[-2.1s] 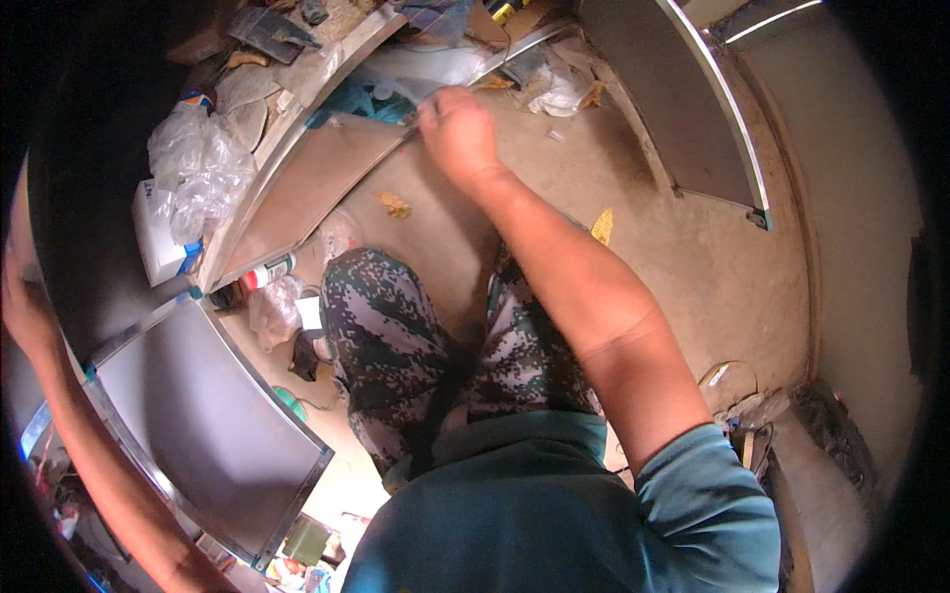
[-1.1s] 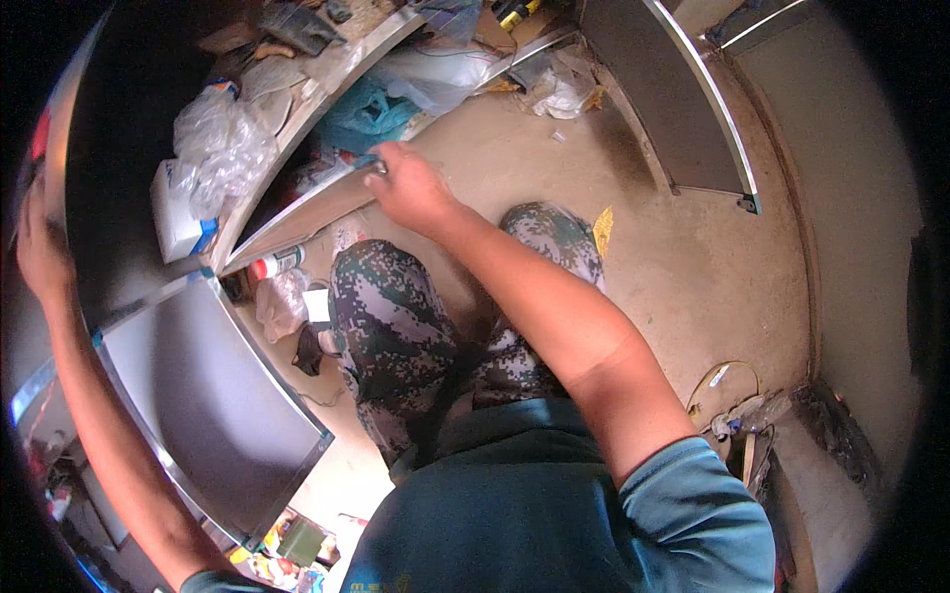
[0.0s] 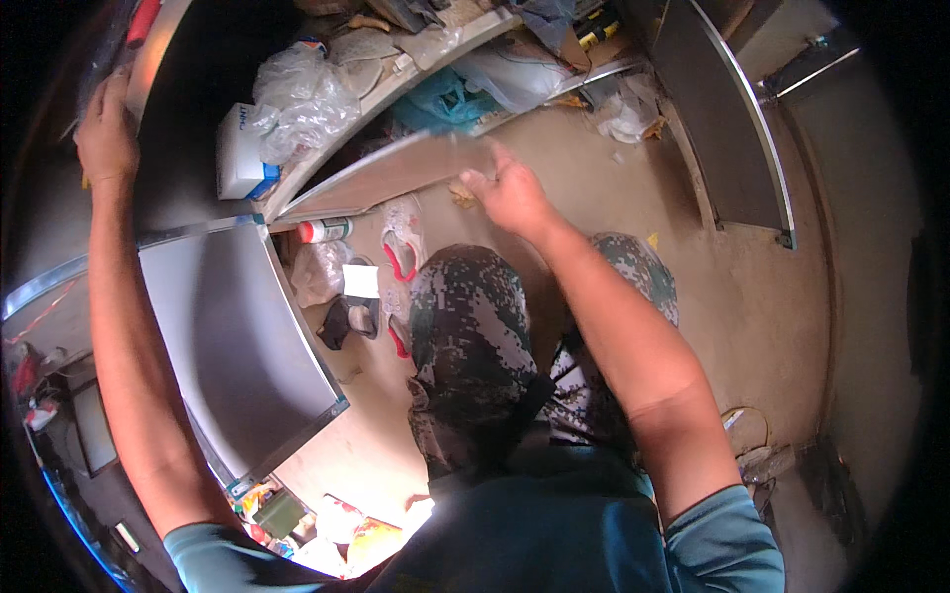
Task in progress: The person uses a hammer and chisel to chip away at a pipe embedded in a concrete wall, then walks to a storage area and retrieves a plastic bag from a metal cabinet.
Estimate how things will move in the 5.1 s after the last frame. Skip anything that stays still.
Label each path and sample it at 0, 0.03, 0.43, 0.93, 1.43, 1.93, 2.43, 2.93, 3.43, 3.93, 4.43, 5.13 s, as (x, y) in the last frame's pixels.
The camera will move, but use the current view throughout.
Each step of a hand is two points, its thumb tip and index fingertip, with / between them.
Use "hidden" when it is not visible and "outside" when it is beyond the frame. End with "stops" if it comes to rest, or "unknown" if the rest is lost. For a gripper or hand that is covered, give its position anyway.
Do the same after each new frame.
clear plastic bag with white contents: (511, 77) (511, 77) (511, 77) (520, 63) (536, 81) (613, 192) (617, 240) (637, 232) (615, 197) (646, 204) (642, 183) (607, 269)
left hand: (114, 100)/(122, 67) (114, 100)/(123, 68) (124, 77)/(132, 69) (126, 73)/(133, 69) (126, 75)/(133, 68) (127, 73)/(135, 67) (209, 103)/(185, 66) (617, 203)/(623, 196) (564, 134)/(599, 140) (587, 136)/(612, 143) (624, 188)/(595, 135) (615, 212)/(604, 188)
right hand: (466, 181)/(475, 161) (467, 164)/(476, 140) (505, 133)/(529, 101) (520, 74)/(528, 72) (556, 91)/(558, 74) (670, 137)/(673, 137) (686, 214)/(688, 219) (723, 195)/(734, 175) (687, 191)/(668, 173) (711, 182)/(690, 177) (693, 176)/(692, 163) (598, 240)/(610, 214)

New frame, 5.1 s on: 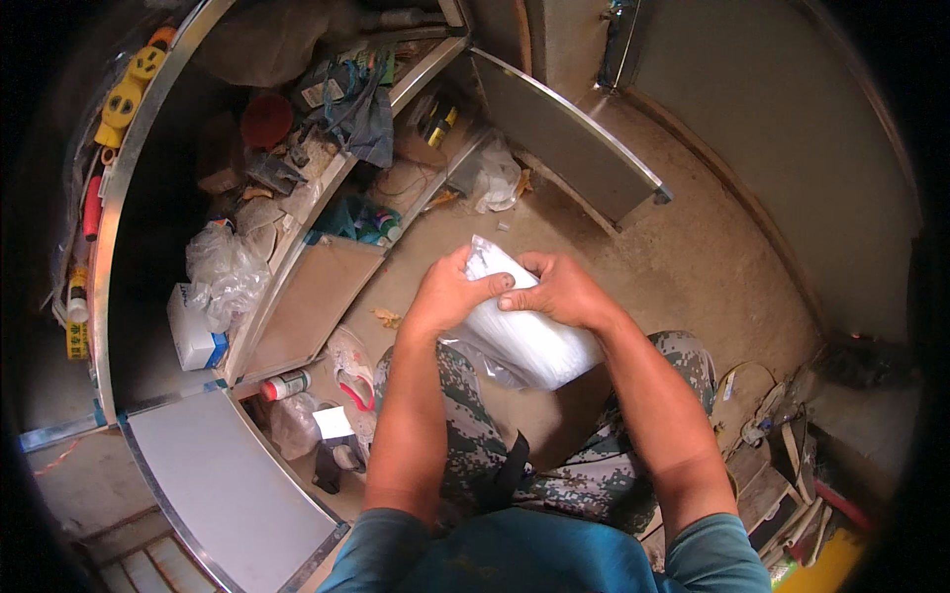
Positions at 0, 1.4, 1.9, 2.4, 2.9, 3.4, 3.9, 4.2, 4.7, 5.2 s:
clear plastic bag with white contents: (520, 326) (523, 304) (517, 292) (512, 287) (511, 266) (468, 267) (450, 280) (471, 272) (476, 271) (479, 269)
left hand: (507, 275)/(493, 259) (502, 261)/(504, 243) (504, 257)/(503, 242) (506, 257)/(506, 240) (507, 258)/(508, 237) (518, 259)/(515, 251) (520, 257)/(514, 249) (526, 262)/(519, 228) (522, 260)/(515, 238) (518, 251)/(513, 241)
right hand: (501, 307)/(508, 278) (520, 268)/(524, 259) (526, 262)/(530, 253) (529, 260)/(540, 258) (529, 258)/(539, 255) (526, 258)/(532, 249) (526, 260)/(538, 256) (544, 255)/(556, 252) (538, 254)/(542, 253) (535, 252)/(542, 248)

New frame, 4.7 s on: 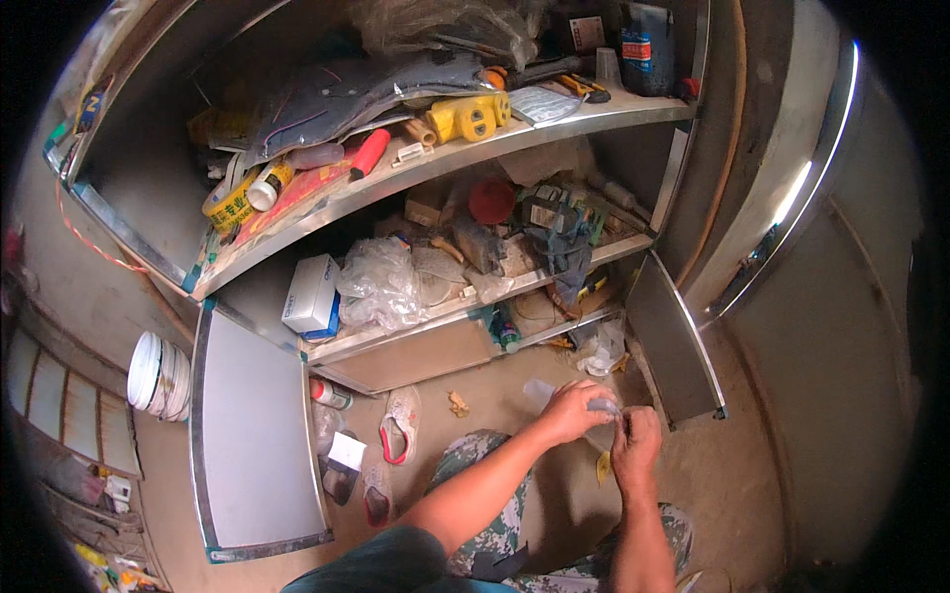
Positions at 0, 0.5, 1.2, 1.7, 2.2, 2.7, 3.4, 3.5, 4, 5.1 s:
clear plastic bag with white contents: (572, 406) (573, 406) (560, 409) (540, 420) (541, 410) (572, 406) (576, 414) (572, 416) (557, 417) (535, 415)
yellow utility knife: (583, 87) (583, 87) (583, 87) (590, 79) (658, 194) (651, 363) (670, 371) (682, 316) (602, 91) (578, 94)
left hand: (605, 415)/(608, 397) (605, 407)/(605, 398) (600, 410)/(596, 405) (584, 411)/(580, 406) (573, 391)/(570, 391) (585, 390)/(582, 391) (606, 407)/(602, 405) (606, 407)/(602, 403) (595, 414)/(601, 408) (603, 401)/(595, 403)
right hand: (622, 416)/(626, 416) (618, 413)/(626, 412) (615, 86)/(627, 95) (602, 81)/(626, 80) (687, 230)/(677, 224) (646, 387)/(648, 373) (669, 383)/(667, 378) (677, 342)/(689, 326) (614, 88)/(629, 95) (626, 416)/(620, 394)

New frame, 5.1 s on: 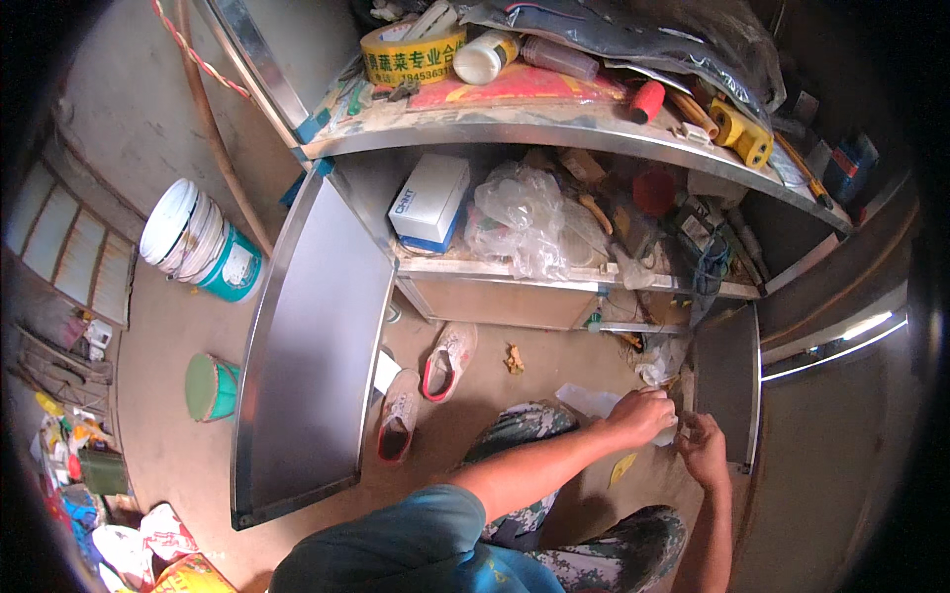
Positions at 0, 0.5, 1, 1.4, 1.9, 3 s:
clear plastic bag with white contents: (606, 406) (614, 405) (609, 401) (548, 393) (557, 386) (568, 394)
white and blue cardboard box: (430, 203) (430, 203) (430, 203) (431, 186) (447, 189) (450, 190)
left hand: (673, 419)/(663, 417) (675, 426)/(669, 421) (664, 420)/(669, 409) (651, 402)/(657, 385) (647, 379)/(645, 360) (645, 393)/(648, 379)
right hand: (683, 439)/(685, 417) (673, 431)/(675, 433) (666, 372)/(671, 350) (426, 230)/(404, 199) (452, 224)/(440, 196) (526, 280)/(527, 258)

